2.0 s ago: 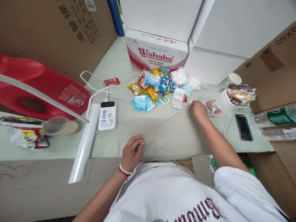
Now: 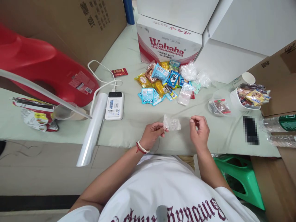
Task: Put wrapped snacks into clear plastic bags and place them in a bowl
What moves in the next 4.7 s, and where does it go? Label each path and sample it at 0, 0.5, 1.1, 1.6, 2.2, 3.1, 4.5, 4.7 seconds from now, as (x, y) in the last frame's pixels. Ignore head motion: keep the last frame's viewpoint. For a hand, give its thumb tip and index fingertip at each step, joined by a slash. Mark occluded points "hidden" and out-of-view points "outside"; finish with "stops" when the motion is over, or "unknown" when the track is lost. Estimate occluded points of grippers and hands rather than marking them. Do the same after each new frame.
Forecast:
clear plastic bag: (172, 123) (171, 117) (170, 121) (160, 123) (157, 123) (156, 122) (167, 127) (167, 128)
left hand: (168, 128)/(166, 129) (151, 123)/(149, 122) (166, 126)/(171, 127) (192, 124)/(188, 124) (181, 128)/(182, 129) (179, 128)/(175, 130) (171, 123)/(167, 129) (171, 122)/(168, 129)
right hand: (186, 121)/(186, 119) (196, 117)/(197, 119) (195, 120)/(194, 121) (192, 126)/(188, 125) (182, 124)/(181, 125) (181, 127)/(180, 129) (187, 122)/(184, 121) (184, 123)/(180, 123)

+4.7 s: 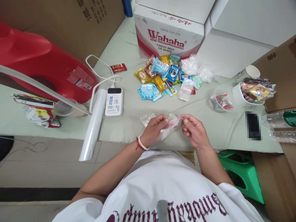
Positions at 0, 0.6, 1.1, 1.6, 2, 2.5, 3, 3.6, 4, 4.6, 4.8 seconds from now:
clear plastic bag: (166, 123) (172, 117) (177, 114) (171, 105) (172, 106) (166, 105) (167, 106) (170, 106) (175, 112) (173, 102) (171, 104)
left hand: (171, 118)/(168, 125) (177, 118)/(177, 121) (167, 108)/(167, 113) (160, 96)/(161, 103) (164, 106)/(158, 110) (160, 100)/(154, 104) (159, 96)/(159, 111) (170, 108)/(167, 117) (164, 113)/(164, 118) (165, 109)/(166, 114) (165, 109)/(166, 112)
right hand: (184, 119)/(180, 119) (179, 118)/(177, 120) (193, 110)/(188, 110) (183, 100)/(183, 106) (181, 96)/(183, 100) (175, 108)/(176, 109) (174, 110)/(171, 111) (179, 105)/(179, 106) (185, 103)/(186, 103) (170, 115)/(168, 114) (161, 122)/(163, 116)

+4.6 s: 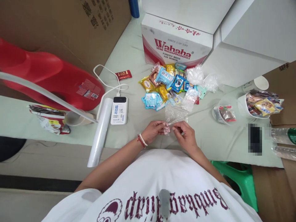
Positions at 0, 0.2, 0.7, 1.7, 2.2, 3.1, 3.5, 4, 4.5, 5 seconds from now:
clear plastic bag: (176, 116) (174, 117) (175, 117) (175, 117) (175, 116) (170, 118) (169, 120) (167, 123) (165, 126) (166, 119)
left hand: (168, 123)/(169, 126) (167, 122)/(168, 124) (163, 121)/(171, 125) (171, 121)/(169, 121) (170, 119)/(168, 121) (163, 118)/(161, 124) (164, 122)/(157, 125) (160, 123)/(156, 126) (157, 115)/(155, 122) (142, 106)/(142, 113)
right hand: (172, 129)/(170, 127) (164, 135)/(166, 128) (167, 127)/(167, 128) (173, 126)/(172, 131) (173, 126)/(176, 131) (177, 125)/(175, 127) (182, 125)/(181, 127) (174, 126)/(175, 119) (172, 116)/(171, 119) (186, 111)/(187, 115)

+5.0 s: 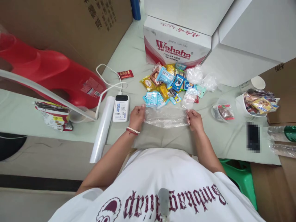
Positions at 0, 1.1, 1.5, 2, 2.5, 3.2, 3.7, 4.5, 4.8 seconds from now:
clear plastic bag: (166, 117) (171, 120) (166, 120) (166, 122) (167, 126) (171, 126) (171, 126) (176, 130) (177, 131)
left hand: (143, 104)/(143, 111) (166, 119)/(161, 125) (158, 129)/(153, 135) (147, 129)/(144, 132) (153, 128)/(149, 128) (159, 136)/(153, 142) (147, 135)/(145, 138) (148, 131)/(150, 130) (168, 122)/(167, 114)
right hand: (186, 109)/(187, 113) (188, 112)/(190, 117) (185, 109)/(187, 112) (190, 108)/(191, 108) (169, 141)/(167, 137) (182, 144)/(177, 143) (185, 146)/(180, 146) (188, 152)/(183, 153) (189, 156)/(185, 157)

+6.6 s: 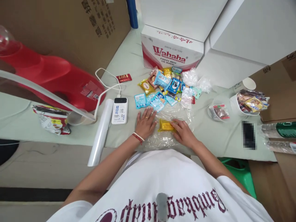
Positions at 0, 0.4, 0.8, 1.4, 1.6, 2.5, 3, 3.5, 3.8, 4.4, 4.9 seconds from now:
clear plastic bag: (166, 131) (171, 129) (172, 123) (166, 122) (167, 123) (169, 122) (173, 117) (219, 110) stops
yellow wrapped snack: (166, 126) (167, 126) (167, 126) (165, 124) (164, 124) (168, 123) (171, 118) (220, 110) stops
clear plastic bag: (186, 98) (186, 98) (186, 98) (186, 98) (186, 98) (186, 98) (186, 98) (186, 98) (186, 98) (183, 108) (183, 118)
left hand: (155, 122)/(156, 112) (151, 146)/(155, 145) (154, 117)/(153, 118) (155, 116)/(154, 115) (152, 119)/(152, 119) (165, 124)/(168, 123) (165, 127)/(159, 120) unknown
right hand: (175, 133)/(171, 123) (187, 144)/(183, 143) (185, 120)/(183, 120) (169, 121)/(164, 120) (169, 132)/(161, 129) (173, 122)/(171, 122) (175, 123)/(171, 114) (225, 108)/(223, 105) (213, 96)/(211, 98) (189, 109)/(190, 110) (186, 118)/(184, 119)

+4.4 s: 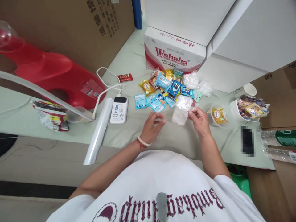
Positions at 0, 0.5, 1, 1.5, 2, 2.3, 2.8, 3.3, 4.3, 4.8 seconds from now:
clear plastic bag: (182, 111) (182, 121) (176, 123) (200, 130) (191, 131) (174, 126) (175, 130) (166, 132) (171, 124) (174, 121)
left hand: (165, 121)/(164, 120) (170, 119)/(167, 119) (171, 120)/(169, 122) (169, 121)/(166, 122) (178, 123)/(175, 124) (173, 120)/(171, 123) (156, 151)/(156, 148) (173, 121)/(172, 119) (160, 108)/(164, 115) (165, 116)/(162, 116)
right hand: (189, 112)/(189, 113) (185, 121)/(183, 122) (174, 120)/(176, 115) (202, 121)/(208, 117) (193, 125)/(193, 124) (182, 122)/(182, 121) (193, 117)/(195, 117) (181, 119)/(180, 117) (179, 112)/(179, 117) (186, 113)/(185, 116)

